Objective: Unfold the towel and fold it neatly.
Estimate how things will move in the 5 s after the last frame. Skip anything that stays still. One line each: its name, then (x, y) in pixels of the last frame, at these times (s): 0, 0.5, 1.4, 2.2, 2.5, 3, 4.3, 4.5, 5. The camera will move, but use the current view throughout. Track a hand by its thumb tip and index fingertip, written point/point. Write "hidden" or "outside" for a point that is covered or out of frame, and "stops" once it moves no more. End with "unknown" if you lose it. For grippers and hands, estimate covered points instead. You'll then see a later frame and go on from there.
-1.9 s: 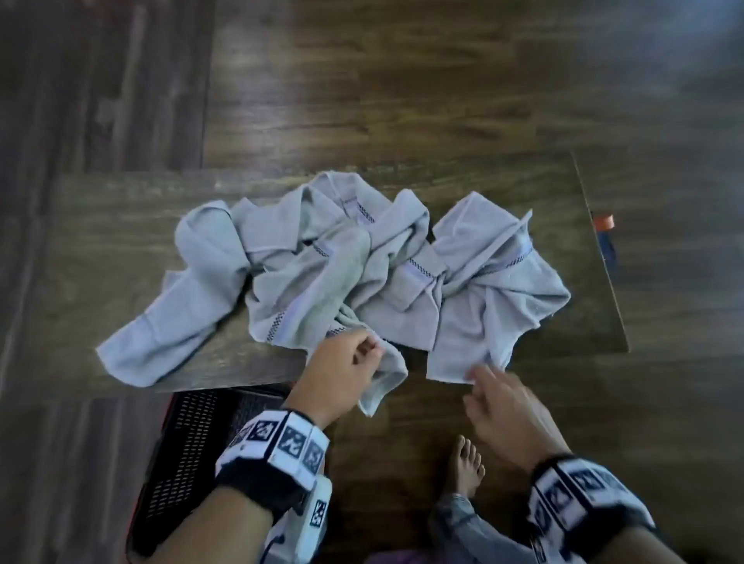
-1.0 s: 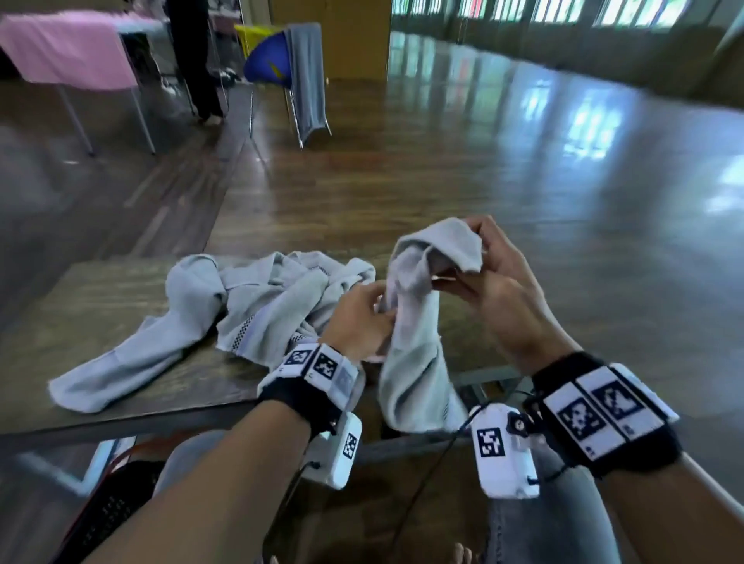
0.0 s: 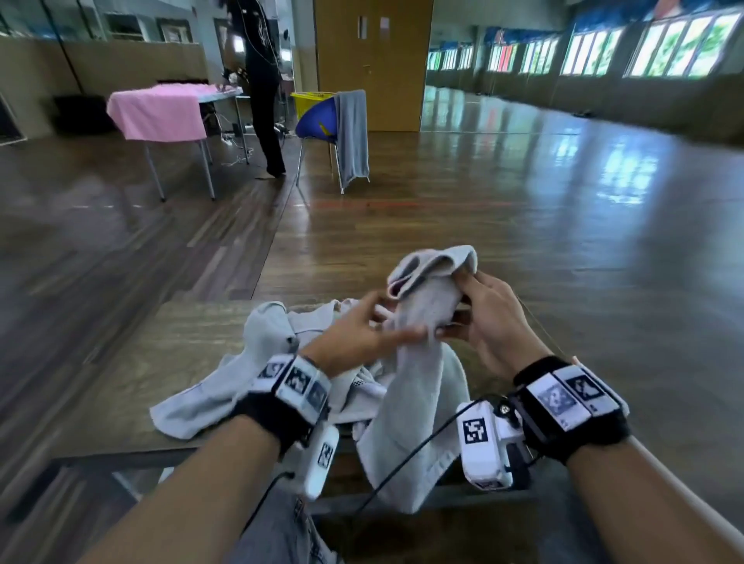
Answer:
light grey towel with checkered stripe: (418, 372) (418, 338) (443, 334) (461, 344) (472, 366) (449, 381) (457, 382) (458, 376) (469, 235)
left hand: (422, 325)/(411, 300) (406, 329)/(408, 342) (447, 325)/(453, 287) (460, 317)/(438, 310) (468, 334)/(460, 321) (431, 337)/(401, 343) (444, 383)/(422, 388) (455, 362)/(433, 356) (439, 211)/(427, 226)
right hand: (454, 264)/(434, 278) (461, 290)/(457, 298) (451, 295)/(463, 315) (471, 311)/(461, 311) (468, 337)/(454, 325) (468, 363)/(462, 369) (467, 389)/(465, 390) (472, 368)/(469, 367) (516, 210)/(504, 204)

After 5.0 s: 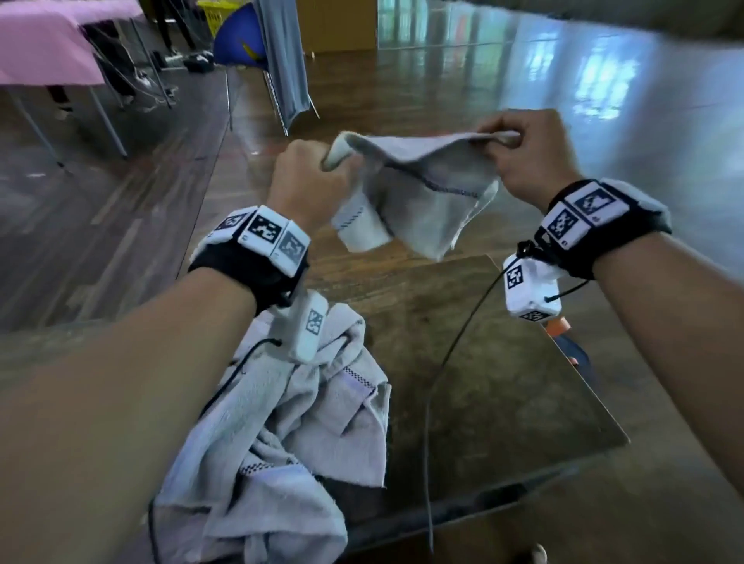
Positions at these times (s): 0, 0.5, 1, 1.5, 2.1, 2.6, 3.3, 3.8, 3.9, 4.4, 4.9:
light grey towel with checkered stripe: (416, 192) (404, 222) (402, 291) (457, 402) (461, 555) (431, 432) (439, 453) (447, 451) stops
left hand: (353, 160)/(333, 189) (334, 201)/(351, 203) (329, 319)/(329, 336) (320, 366)/(266, 414) (349, 493)/(322, 516) (374, 325)/(365, 304) (471, 375)/(457, 352) (494, 365)/(479, 358) (488, 355)/(478, 354) (484, 341)/(474, 344) (479, 338)/(469, 343)
right hand: (489, 144)/(468, 135) (526, 173)/(496, 164) (501, 299)/(495, 295) (637, 382)/(641, 407) (633, 503)/(632, 519) (522, 360)/(523, 350) (466, 355)/(464, 349) (493, 339)/(491, 337) (501, 339)/(490, 335) (490, 349)/(487, 346) (484, 344)/(485, 343)

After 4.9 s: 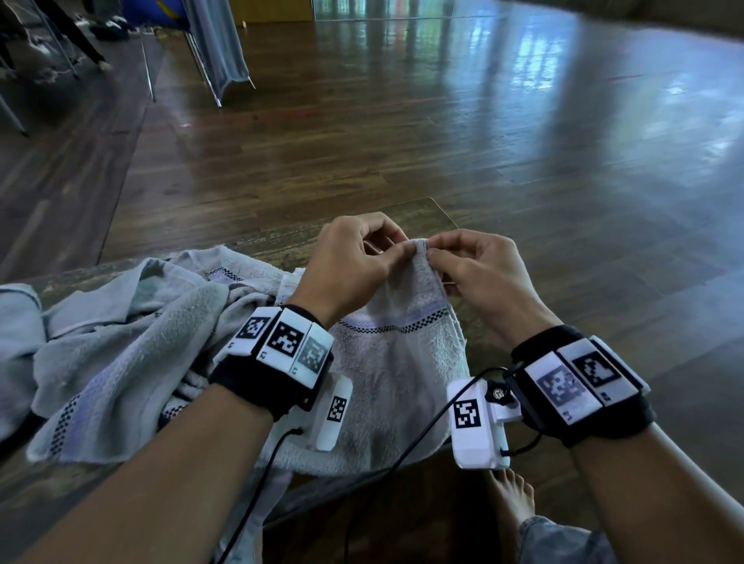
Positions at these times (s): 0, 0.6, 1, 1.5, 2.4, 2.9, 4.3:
light grey towel with checkered stripe: (389, 366) (392, 367) (393, 364) (395, 367) (391, 365) (378, 360) (386, 351)
left hand: (414, 242)/(405, 249) (419, 242)/(419, 243) (415, 242)/(417, 243) (420, 246)/(419, 247) (413, 274)/(392, 281) (336, 274)/(320, 287) (302, 264)/(280, 267)
right hand: (422, 252)/(422, 251) (427, 251)/(424, 248) (431, 248)/(424, 245) (413, 250)/(420, 252) (447, 241)/(447, 249) (482, 236)/(482, 247) (510, 247)/(513, 259)

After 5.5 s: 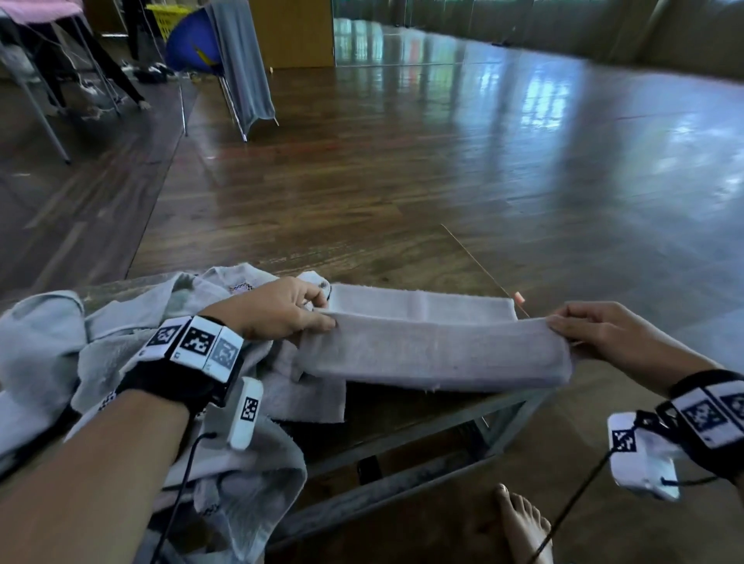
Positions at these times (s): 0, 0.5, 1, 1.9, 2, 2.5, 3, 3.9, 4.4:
light grey towel with checkered stripe: (430, 343) (435, 359) (413, 360) (430, 293) (435, 250) (420, 311) (419, 311) (434, 349) (434, 348)
left hand: (335, 322)/(323, 320) (357, 306)/(346, 303) (332, 320)/(324, 319) (345, 249)/(344, 229) (340, 222)/(337, 209) (338, 322)/(319, 322) (321, 309)/(304, 316) (423, 337)/(415, 325) (424, 352)/(419, 315)
right hand: (544, 322)/(544, 337) (522, 319)/(533, 328) (491, 324)/(501, 329) (537, 256)/(528, 246) (562, 245)/(550, 236) (512, 336)/(526, 349) (518, 333)/(531, 345) (445, 338)/(454, 332) (424, 361)/(427, 319)

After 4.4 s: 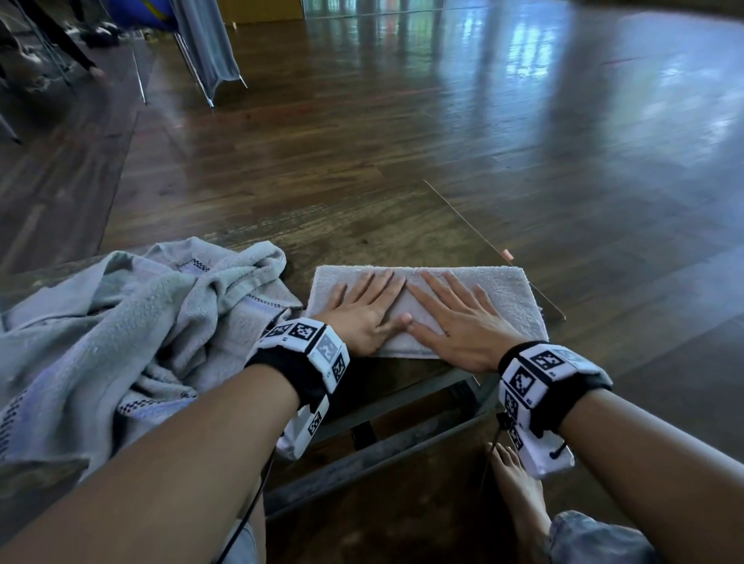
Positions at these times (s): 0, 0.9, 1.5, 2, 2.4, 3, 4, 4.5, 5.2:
light grey towel with checkered stripe: (418, 310) (419, 312) (410, 301) (402, 282) (406, 274) (395, 295) (395, 302) (384, 322) (395, 329)
left hand: (408, 315)/(401, 276) (394, 291)/(366, 264) (359, 315)/(342, 296) (339, 342)/(380, 309) (378, 279)/(372, 286) (347, 244)/(325, 277) (347, 269)/(340, 280) (350, 277)/(316, 253) (383, 302)/(355, 307)
right hand: (408, 324)/(409, 281) (442, 292)/(453, 270) (445, 300)/(444, 267) (455, 299)/(429, 268) (465, 314)/(435, 270) (428, 290)/(429, 291) (414, 273)/(442, 269) (418, 279)/(427, 283) (434, 312)/(439, 310)

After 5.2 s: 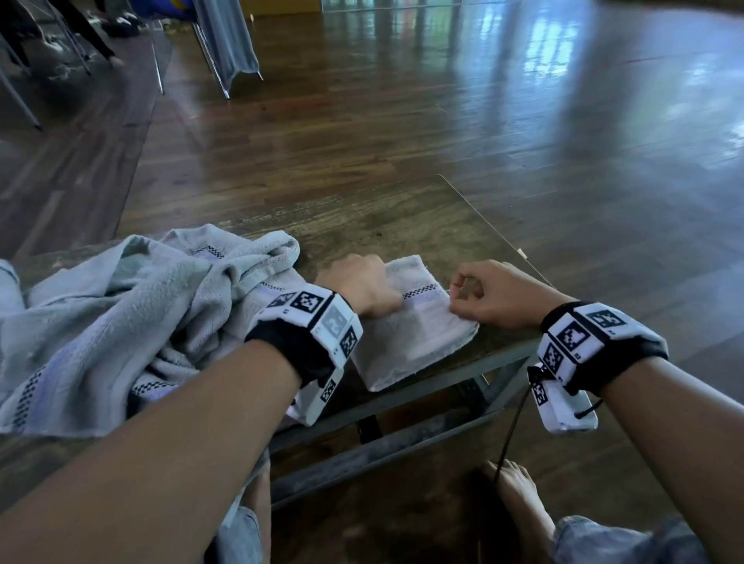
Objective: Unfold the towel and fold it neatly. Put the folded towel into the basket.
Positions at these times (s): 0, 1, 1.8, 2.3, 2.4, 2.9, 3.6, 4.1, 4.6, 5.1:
light grey towel with checkered stripe: (409, 322) (395, 304) outside hidden hidden outside outside outside outside hidden
left hand: (398, 294)/(370, 298) (395, 283)/(351, 263) outside unknown
right hand: (449, 306)/(455, 304) (401, 312)/(430, 270) outside unknown

